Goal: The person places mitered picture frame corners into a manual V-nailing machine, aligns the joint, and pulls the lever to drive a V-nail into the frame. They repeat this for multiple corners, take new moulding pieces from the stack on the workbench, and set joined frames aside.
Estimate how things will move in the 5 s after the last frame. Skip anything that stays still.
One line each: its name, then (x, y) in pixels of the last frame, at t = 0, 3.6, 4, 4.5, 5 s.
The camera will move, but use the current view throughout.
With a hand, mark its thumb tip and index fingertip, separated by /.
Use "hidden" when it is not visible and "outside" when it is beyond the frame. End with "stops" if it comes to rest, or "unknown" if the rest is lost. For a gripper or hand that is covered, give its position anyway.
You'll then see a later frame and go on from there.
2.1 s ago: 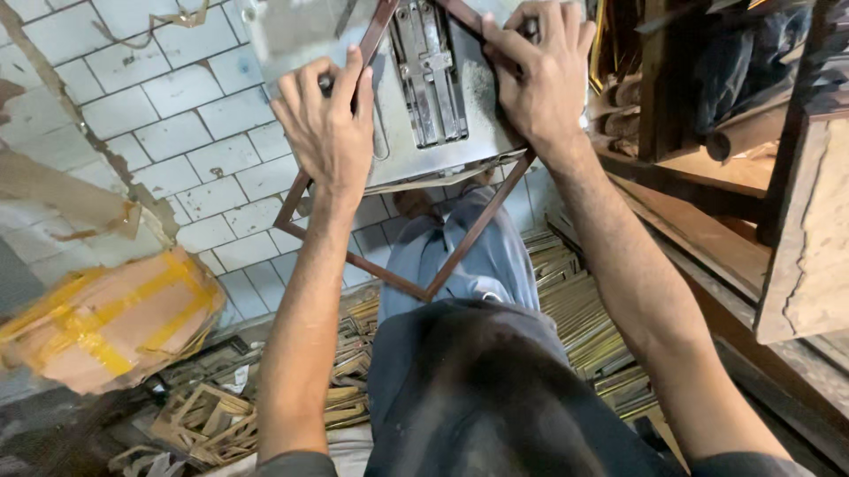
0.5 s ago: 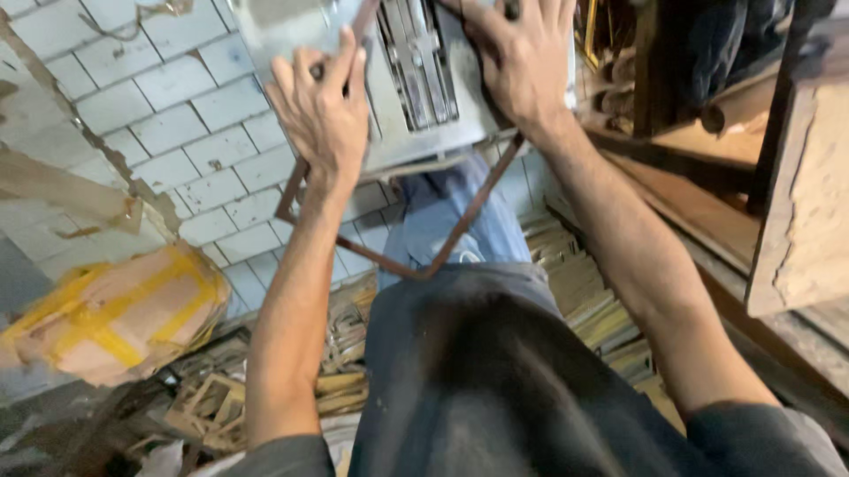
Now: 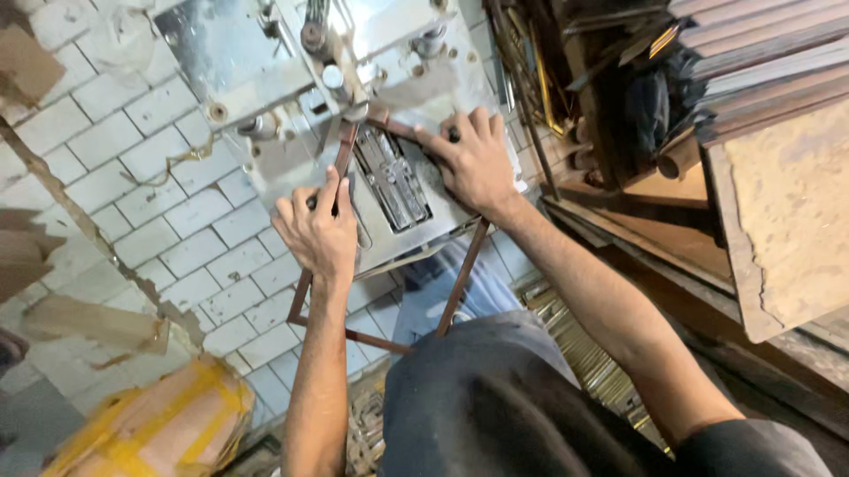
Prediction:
short brown moulding strip: hidden (360, 181) (335, 169) (344, 162) (346, 157)
long brown moulding strip: hidden hidden (467, 152) (487, 155) (486, 156)
left hand: (346, 184)/(333, 170) (347, 225)/(343, 195) (344, 182)/(333, 173) (348, 181)/(337, 170) (348, 176)/(342, 170)
right hand: (439, 158)/(418, 131) (602, 137)/(583, 107) (495, 176)/(474, 156) (452, 150)/(439, 139) (446, 148)/(430, 133)

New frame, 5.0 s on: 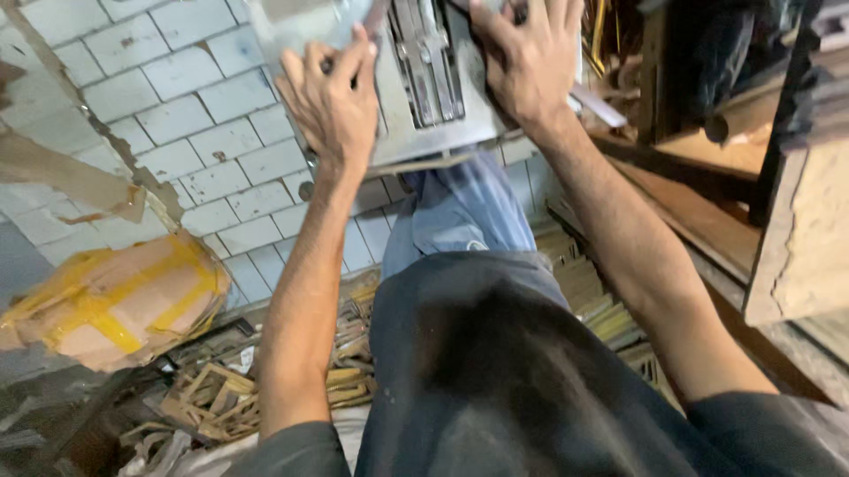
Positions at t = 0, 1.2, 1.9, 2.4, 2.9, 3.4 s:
short brown moulding strip: (373, 21) (556, 170) outside outside outside hidden
long brown moulding strip: (537, 60) (691, 206) outside outside outside outside
left hand: (371, 48)/(366, 38) (560, 198)/(533, 165) outside outside outside outside
right hand: (493, 40)/(480, 14) (762, 246)/(771, 232) outside outside outside outside

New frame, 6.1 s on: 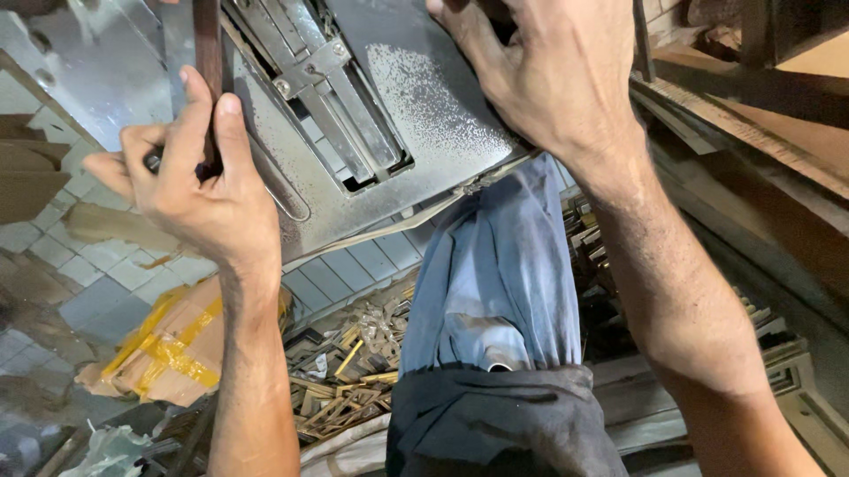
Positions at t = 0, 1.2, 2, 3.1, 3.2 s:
short brown moulding strip: (208, 56) (267, 38) (258, 31) (257, 20) (260, 23)
left hand: (230, 109)/(198, 80) (282, 83)/(246, 52) (277, 81)/(236, 40) (282, 66)/(245, 36) (284, 68)/(247, 39)

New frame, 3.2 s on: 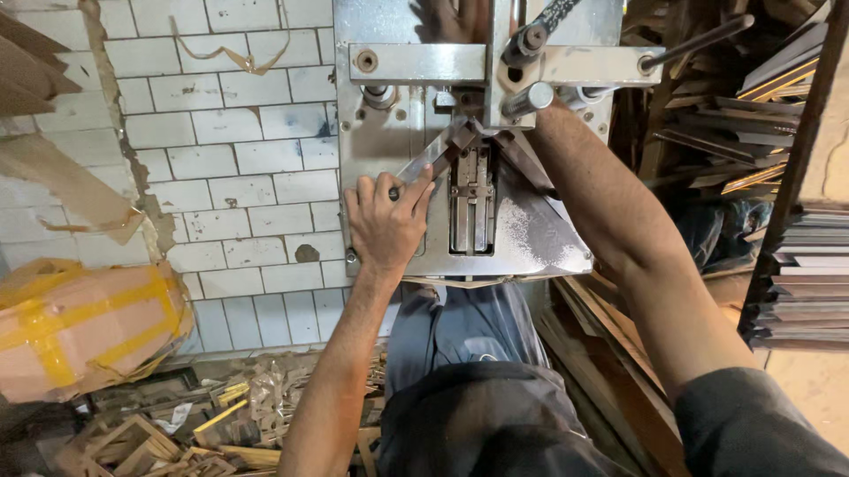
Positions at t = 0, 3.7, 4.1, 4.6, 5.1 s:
short brown moulding strip: (436, 166) (413, 179) (414, 174) (411, 173) (405, 170)
long dark moulding strip: (528, 166) hidden (561, 229) stops
left hand: (431, 188)/(428, 169) (411, 194)/(409, 175) (405, 195)/(405, 175) (399, 199)/(402, 179) (392, 199)/(393, 180)

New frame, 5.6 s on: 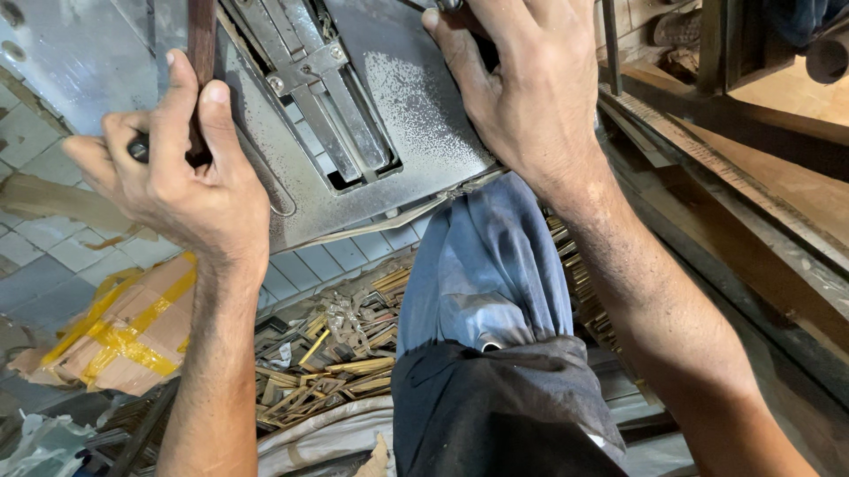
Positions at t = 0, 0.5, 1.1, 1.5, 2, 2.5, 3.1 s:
short brown moulding strip: (202, 45) (205, 46) (205, 49) (213, 34) (239, 13) (271, 40) (271, 49)
left hand: (217, 108)/(190, 76) (223, 110)/(192, 77) (224, 108)/(194, 76) (236, 93)/(201, 63) (260, 70)/(224, 51) (286, 85)/(247, 55) (282, 89)/(236, 49)
right hand: (450, 33)/(462, 14) (454, 34)/(461, 4) (453, 30)/(463, 6) (444, 16)/outside outside outside outside

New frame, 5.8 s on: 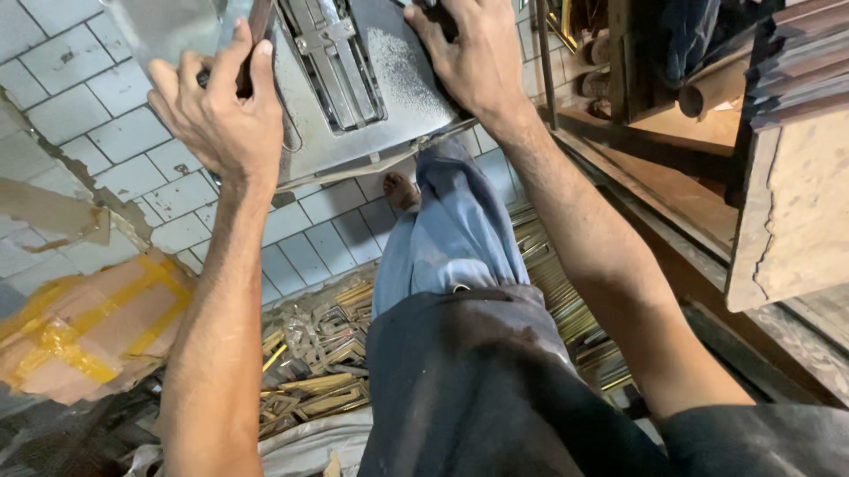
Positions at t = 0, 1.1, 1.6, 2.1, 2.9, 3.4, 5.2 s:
short brown moulding strip: (257, 24) (248, 29) (250, 25) (252, 15) (259, 6) outside (290, 49)
left hand: (265, 55)/(243, 24) (256, 63)/(239, 28) (257, 64)/(241, 36) (260, 47)/(240, 19) (268, 46)/(245, 21) (268, 42)/(245, 18) (290, 73)/(270, 49)
right hand: (416, 21)/outside (412, 27)/(421, 12) (413, 24)/(421, 10) (407, 16)/outside (407, 10)/outside (409, 6)/outside outside

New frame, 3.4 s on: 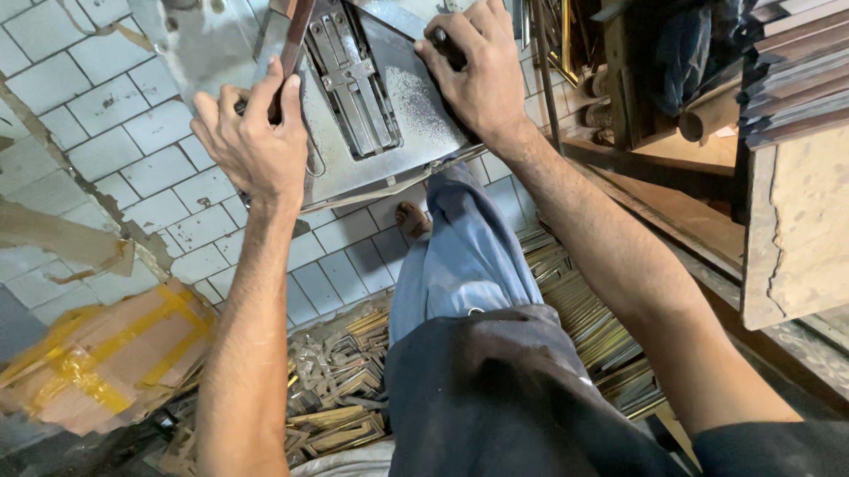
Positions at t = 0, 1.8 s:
short brown moulding strip: (293, 45) (315, 89)
left hand: (295, 83)/(276, 63) (313, 110)/(297, 89)
right hand: (423, 48)/(437, 33) outside

